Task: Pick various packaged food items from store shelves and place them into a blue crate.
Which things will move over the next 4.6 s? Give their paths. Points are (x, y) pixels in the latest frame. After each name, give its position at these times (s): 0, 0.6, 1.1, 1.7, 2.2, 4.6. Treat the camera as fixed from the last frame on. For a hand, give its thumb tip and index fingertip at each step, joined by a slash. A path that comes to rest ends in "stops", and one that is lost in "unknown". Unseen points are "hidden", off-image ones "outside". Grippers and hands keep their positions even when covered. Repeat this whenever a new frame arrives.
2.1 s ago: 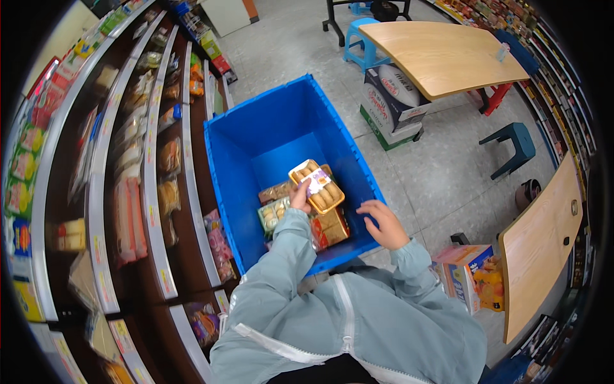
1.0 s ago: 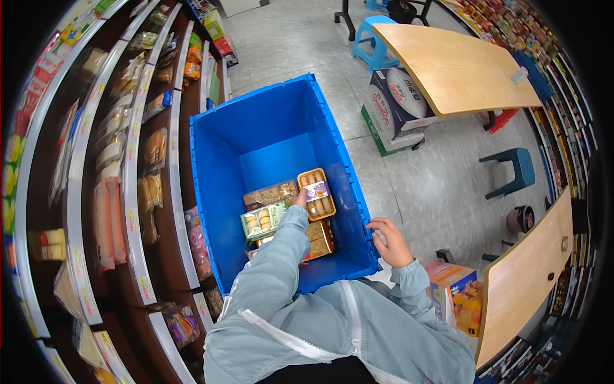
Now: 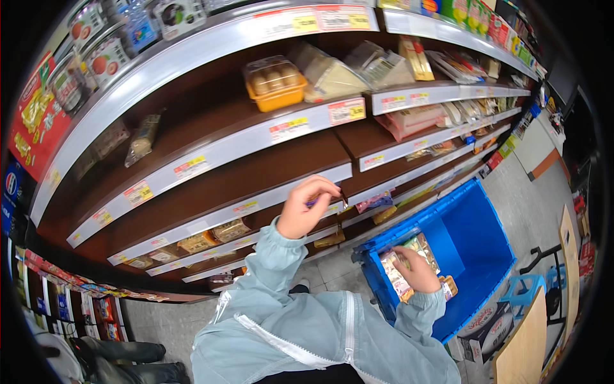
yellow pastry tray with purple label: (274, 83) (272, 83) (269, 78) (339, 172) (413, 226) (402, 311)
left hand: (328, 197)/(335, 196) (248, 127)/(226, 98) (239, 141)/(225, 114) (287, 163)/(329, 145) (409, 230)/(410, 200) (401, 308)/(400, 309)
right hand: (397, 264)/(397, 250) (268, 105)/(292, 59) (278, 78)/(295, 55) (322, 208)/(333, 207) (391, 280)/(413, 266) (440, 361)/(447, 357)

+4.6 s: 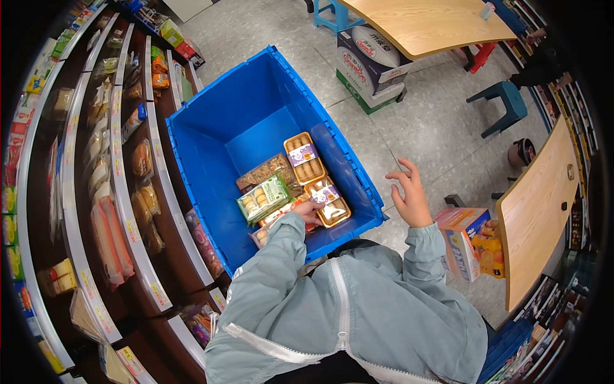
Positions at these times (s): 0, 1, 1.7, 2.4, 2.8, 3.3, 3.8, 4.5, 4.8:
wrapped white sandwich with blue label: (113, 365) (113, 365) (113, 365) (116, 374) (118, 378) (161, 366) (295, 198) (315, 202) (317, 200)
left hand: (324, 204)/(327, 201) (332, 202)/(325, 197) (211, 336)/(200, 328) (124, 363)/(117, 374) (125, 371)/(119, 374) (176, 376)/(146, 377) (255, 263)/(241, 244) (237, 278)/(232, 269) (232, 281)/(228, 273)
right hand: (396, 187)/(392, 179) (380, 185)/(375, 177) (241, 267)/(232, 266) (112, 357)/(94, 354) (117, 365)/(103, 362) (183, 340)/(134, 339) (296, 197)/(298, 172) (308, 203)/(312, 184) (311, 203)/(314, 185)

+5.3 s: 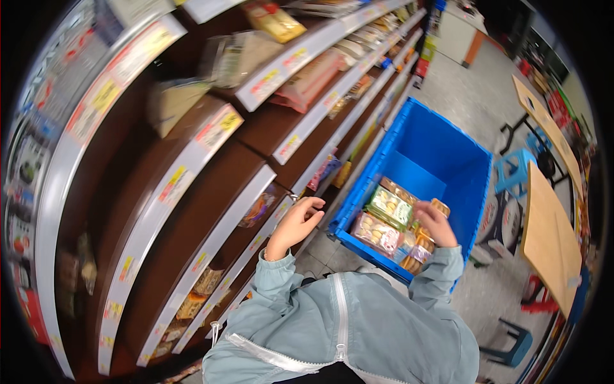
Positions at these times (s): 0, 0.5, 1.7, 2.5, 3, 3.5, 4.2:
wrapped brown sandwich with dark lettering: (242, 58) (246, 53) (460, 208) (441, 238) (404, 246) (404, 245) hidden
left hand: (322, 214)/(322, 204) (265, 232)/(265, 219) (370, 237)/(378, 232) (424, 251)/(428, 223) (393, 230)/(394, 222) (381, 224)/(384, 220) (180, 185)/(179, 178)
right hand: (418, 214)/(416, 207) (260, 50)/(257, 5) (475, 214)/(469, 201) (443, 244)/(445, 230) (402, 256)/(403, 249) (408, 249)/(408, 248) (287, 121)/(274, 111)

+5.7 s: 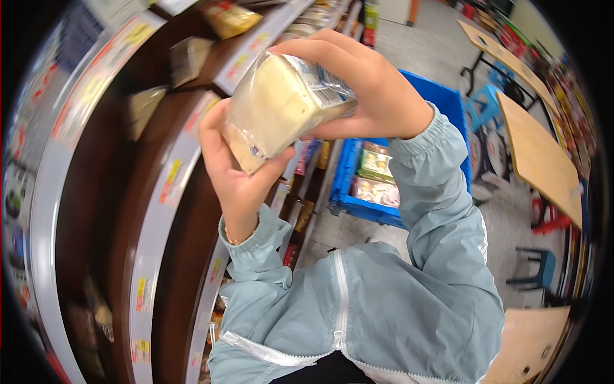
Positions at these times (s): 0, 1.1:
wrapped white sandwich with blue label: (283, 106) (442, 163)
left hand: (292, 146)/(230, 102) (435, 166)/(437, 145)
right hand: (310, 119)/(282, 55) (449, 181)/(453, 158)

